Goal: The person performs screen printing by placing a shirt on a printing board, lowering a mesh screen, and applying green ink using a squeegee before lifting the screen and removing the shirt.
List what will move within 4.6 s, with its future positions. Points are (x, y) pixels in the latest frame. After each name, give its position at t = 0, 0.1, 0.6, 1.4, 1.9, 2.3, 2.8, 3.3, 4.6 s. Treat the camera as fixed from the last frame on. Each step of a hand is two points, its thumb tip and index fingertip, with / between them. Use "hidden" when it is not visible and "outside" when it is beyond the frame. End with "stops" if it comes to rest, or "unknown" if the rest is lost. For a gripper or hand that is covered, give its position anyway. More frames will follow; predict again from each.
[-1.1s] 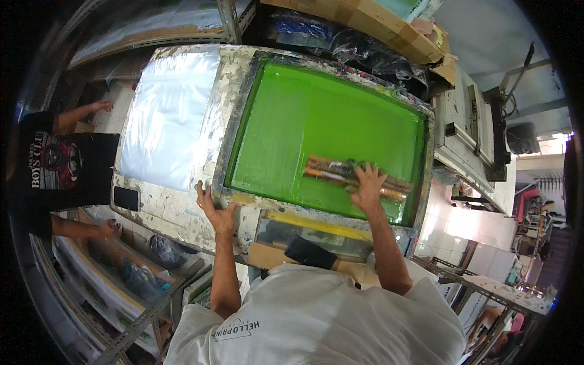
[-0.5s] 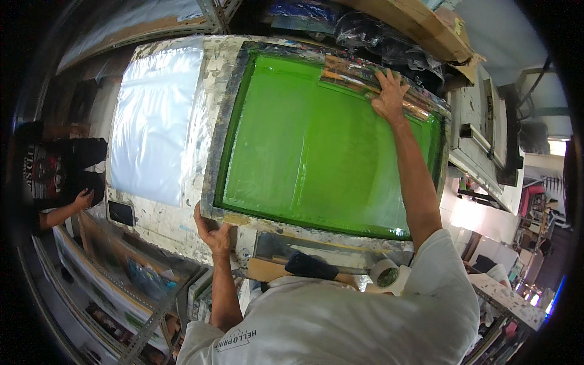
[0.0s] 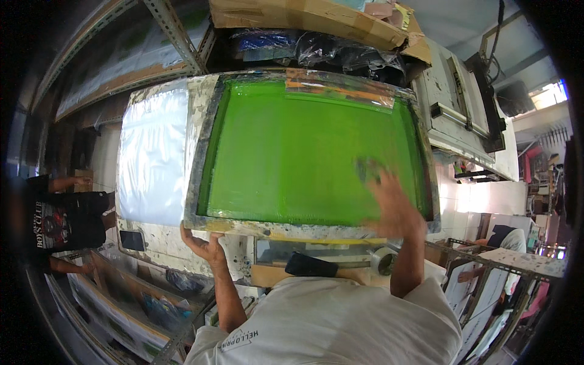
framed green mesh screen: (310, 153) (314, 152) (334, 104) (315, 90) (293, 87) (293, 84) (295, 84) (329, 97) (341, 100)
clear plastic bag with green print: hidden hidden (328, 161) (253, 159) (159, 171) (94, 167) (94, 167) (94, 167) hidden
blank clear plastic bag: hidden hidden hidden hidden hidden (154, 163) (191, 166) (284, 157) (324, 162)
left hand: (216, 228)/(183, 223) (202, 220)/(166, 218) (265, 202)/(243, 190) (174, 199)/(171, 200) (140, 232)/(131, 239) (178, 209)/(175, 209) (236, 188)/(227, 171) (315, 179)/(313, 151) (329, 205)/(333, 168)
right hand: (364, 214)/(362, 173) (378, 238)/(372, 207) (442, 151)/(447, 114) (444, 136)/(451, 104) (447, 138)/(453, 106) (449, 138)/(455, 109) (448, 138)/(453, 106) (442, 142)/(451, 107) (440, 143)/(452, 111)

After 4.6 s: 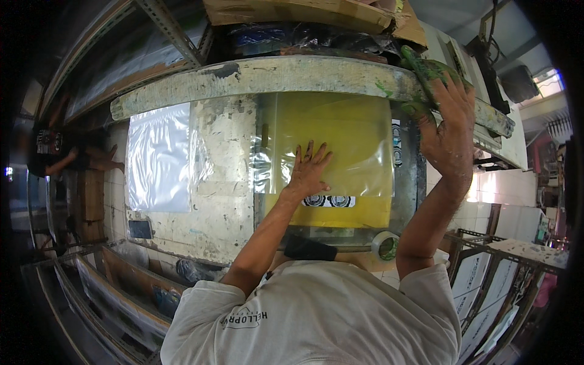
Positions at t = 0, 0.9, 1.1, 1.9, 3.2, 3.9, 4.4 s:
wooden squeegee: (330, 55) (330, 55) (330, 55) (330, 55) (311, 201) (321, 152) (324, 78)
framed green mesh screen: (315, 76) (306, 84) (303, 82) (295, 137) (302, 134) stops
left hand: (328, 188)/(330, 152) (302, 179)/(291, 163) (299, 181)/(290, 168) (219, 207)/(193, 197) (233, 211)/(204, 201) stops
right hand: (421, 108)/(427, 74) (421, 118)/(427, 84) (423, 116)/(430, 84) (369, 196)/(371, 164) (354, 198)/(348, 186) (342, 168)/(340, 140) (331, 91)/(333, 67)

